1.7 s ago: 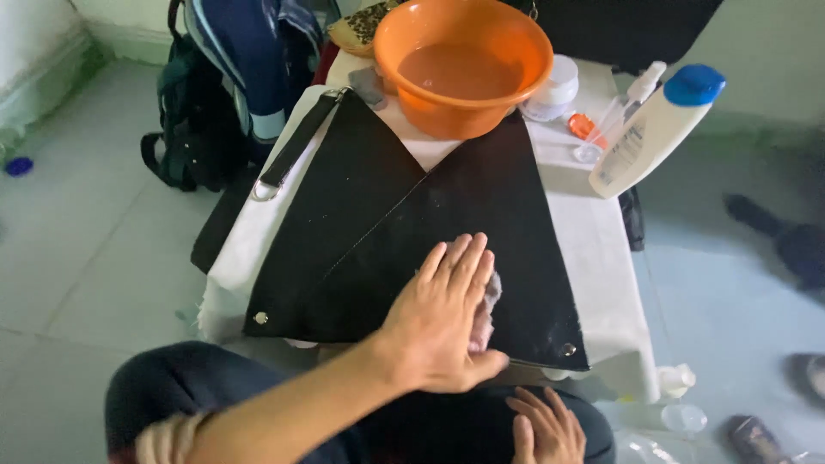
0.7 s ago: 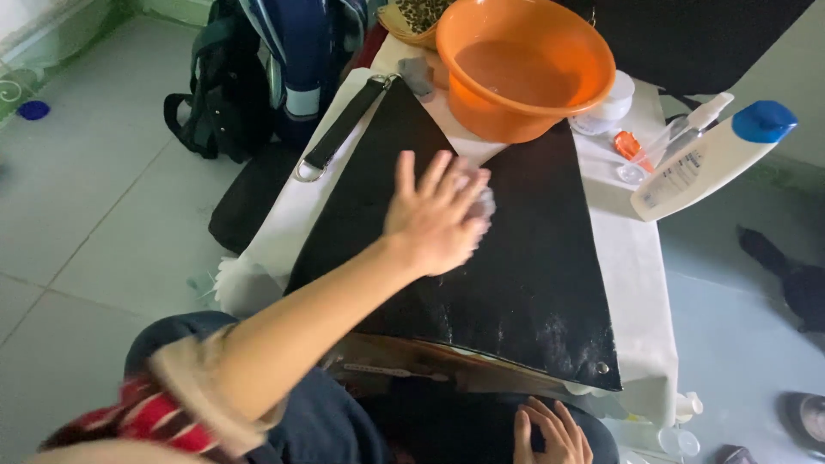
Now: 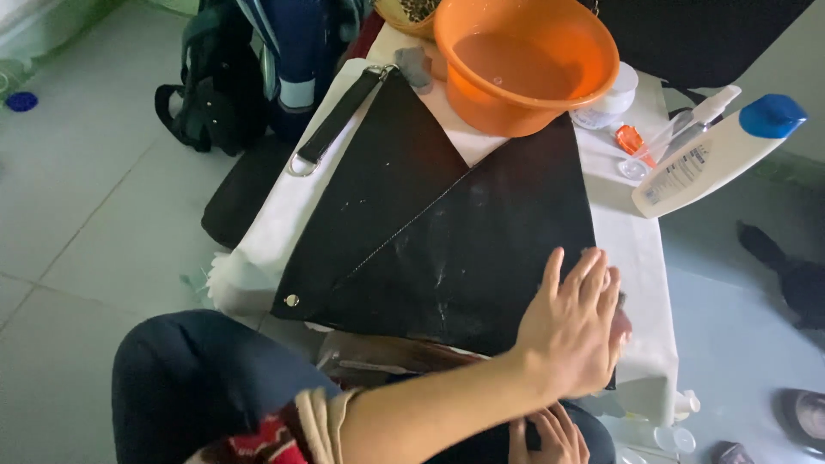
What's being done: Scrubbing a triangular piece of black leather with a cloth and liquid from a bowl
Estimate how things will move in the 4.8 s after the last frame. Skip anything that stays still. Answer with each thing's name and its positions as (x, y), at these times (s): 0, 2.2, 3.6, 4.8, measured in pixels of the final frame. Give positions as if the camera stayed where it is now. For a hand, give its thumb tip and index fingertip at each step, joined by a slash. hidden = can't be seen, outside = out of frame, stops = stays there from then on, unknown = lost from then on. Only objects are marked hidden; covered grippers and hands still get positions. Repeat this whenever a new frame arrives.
pink cloth with scalloped edges: (596, 309) (398, 110) (546, 172) (478, 266)
left hand: (622, 333)/(609, 271) (431, 124)/(392, 83) (563, 181)/(550, 145) (460, 290)/(491, 254)
right hand: (515, 425)/(525, 416) (523, 408)/(525, 409) (513, 410)/(512, 416) (506, 418)/(512, 415)

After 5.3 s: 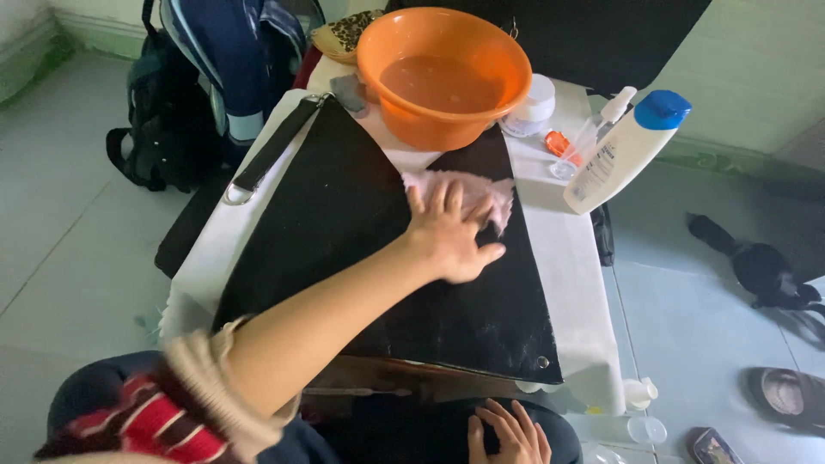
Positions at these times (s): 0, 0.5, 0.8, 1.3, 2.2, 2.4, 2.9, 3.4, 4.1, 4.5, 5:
pink cloth with scalloped edges: (459, 202) (495, 194) (464, 320) (454, 316) (398, 286) (376, 288) (414, 300) (467, 298) (468, 288) (353, 277) (350, 287)
left hand: (499, 245)/(485, 197) (537, 245)/(525, 202) (487, 449)/(497, 337) (522, 322)/(496, 293) (374, 319)/(382, 261) (355, 323)/(356, 266) (385, 314)/(372, 295) (436, 335)/(429, 278) (229, 260)/(225, 239) (233, 254)/(232, 224) (241, 259)/(238, 228)
right hand: (472, 426)/(474, 420) (475, 429)/(479, 426) (476, 430)/(483, 417) (470, 427)/(481, 416) (394, 402)/(406, 367) (368, 302)/(395, 244) (447, 350)/(433, 289) (479, 318)/(508, 278) (452, 307)/(456, 260) (320, 294)/(330, 241) (324, 316)/(323, 255)

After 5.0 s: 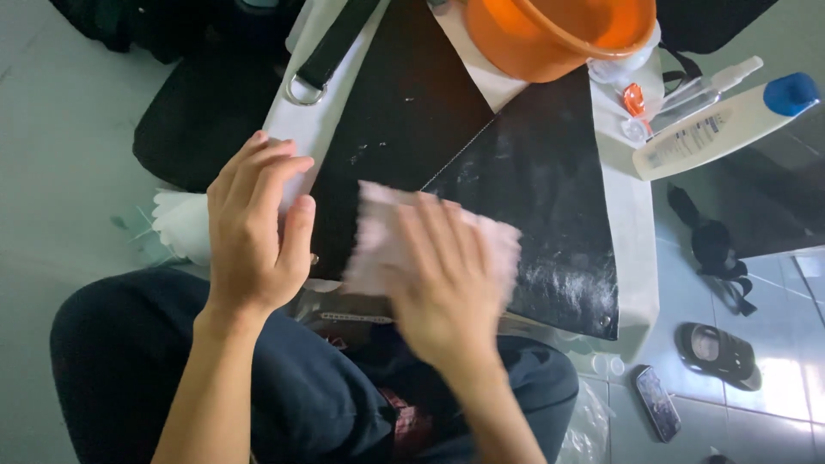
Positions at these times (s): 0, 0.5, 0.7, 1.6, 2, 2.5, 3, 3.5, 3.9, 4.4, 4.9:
pink cloth with scalloped edges: (432, 247) (479, 236) (354, 223) (390, 218) (553, 226) (552, 157) (410, 176) (432, 53) (417, 157) (561, 212) (565, 118)
left hand: (309, 201)/(308, 160) (284, 194)/(284, 152) (271, 206)/(278, 148) (258, 208)/(256, 147) (271, 217)/(277, 159) (263, 214)/(274, 160) (226, 199)/(256, 151) (236, 196)/(261, 153) (241, 196)/(268, 164) (249, 195)/(273, 168) (263, 203)/(278, 176)
right hand: (392, 275)/(405, 208) (445, 252)/(447, 192) (315, 244)/(315, 173) (338, 250)/(333, 166) (525, 233)/(534, 182) (526, 162)/(530, 105) (360, 194)/(347, 124) (381, 23)/outside (363, 158)/(369, 108) (526, 204)/(549, 165) (527, 112)/(562, 86)

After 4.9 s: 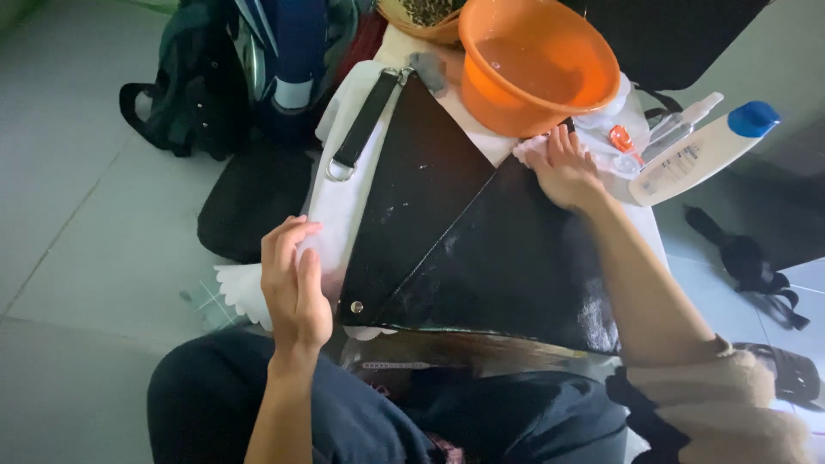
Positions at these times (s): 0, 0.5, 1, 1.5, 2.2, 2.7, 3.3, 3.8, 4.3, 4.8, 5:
pink cloth with scalloped edges: (561, 155) (492, 283) (568, 198) (555, 161) (589, 300) (442, 246) (426, 221) (595, 250) (568, 147) (463, 278) (401, 266)
left hand: (314, 252)/(323, 229) (316, 254)/(325, 228) (321, 247)/(330, 226) (326, 248)/(331, 229) (323, 256)/(329, 227) (326, 255)/(333, 226) (325, 244)/(332, 218) (330, 241)/(333, 218) (340, 245)/(332, 214) (338, 249)/(328, 219) (326, 262)/(330, 218)
right hand: (526, 154)/(554, 128) (447, 313)/(450, 241) (529, 189)/(555, 162) (519, 154)/(551, 129) (555, 310)/(579, 260) (415, 274)/(397, 208) (391, 262)/(373, 192) (573, 260)/(582, 220) (529, 138)/(556, 106) (402, 293)/(435, 234) (340, 285)/(353, 229)

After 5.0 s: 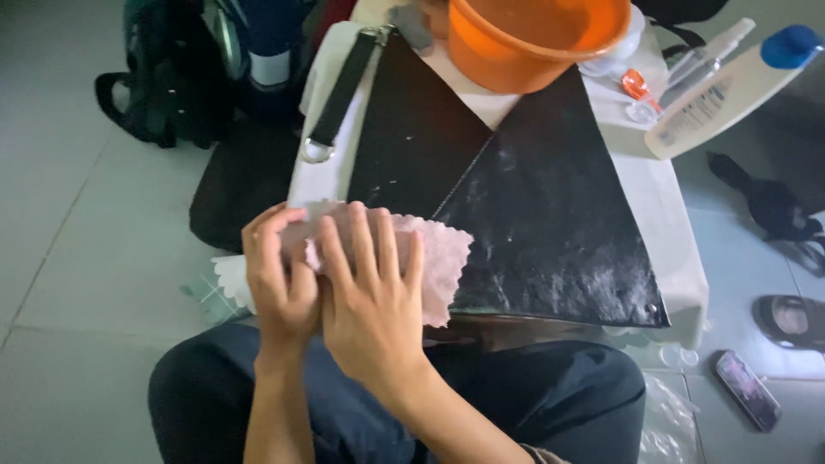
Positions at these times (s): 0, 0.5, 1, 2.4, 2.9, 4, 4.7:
pink cloth with scalloped edges: (384, 259) (593, 247) (577, 108) (436, 161) (412, 170) (397, 272) (568, 105)
left hand: (304, 260)/(302, 213) (308, 244)/(302, 213) (308, 242)/(300, 215) (308, 236)/(308, 214) (304, 232)/(304, 209) (305, 244)/(301, 210) (304, 229)/(299, 209)
right hand: (319, 286)/(326, 224) (546, 260)/(570, 209) (538, 109)/(554, 65) (384, 186)/(388, 126) (367, 215)/(358, 144) (325, 344)/(326, 260) (531, 106)/(555, 73)

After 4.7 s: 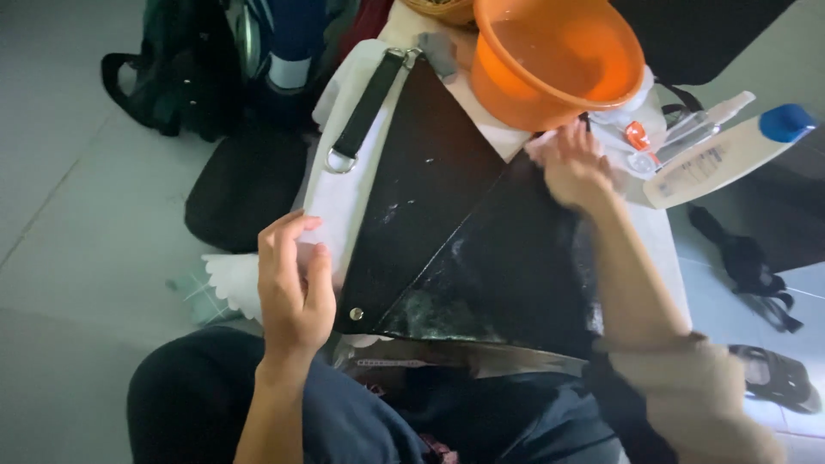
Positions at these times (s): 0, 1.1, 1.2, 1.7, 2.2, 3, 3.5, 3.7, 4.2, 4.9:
pink cloth with scalloped edges: (572, 155) (490, 305) (559, 323) (442, 302) (541, 241) (474, 274) (449, 184) (504, 297) (602, 292) (486, 265)
left hand: (326, 246)/(322, 225) (327, 263)/(322, 233) (329, 263)/(323, 233) (331, 257)/(326, 226) (334, 248)/(329, 227) (327, 262)/(322, 230) (331, 265)/(327, 233) (332, 264)/(329, 233) (333, 257)/(328, 227) (328, 254)/(329, 228)
right hand: (539, 152)/(562, 124) (455, 337)/(452, 262) (508, 355)/(524, 284) (384, 341)/(395, 269) (509, 234)/(507, 197) (428, 288)/(437, 224) (405, 185)/(423, 137) (457, 304)/(472, 241) (568, 297)/(583, 253) (464, 285)/(440, 239)

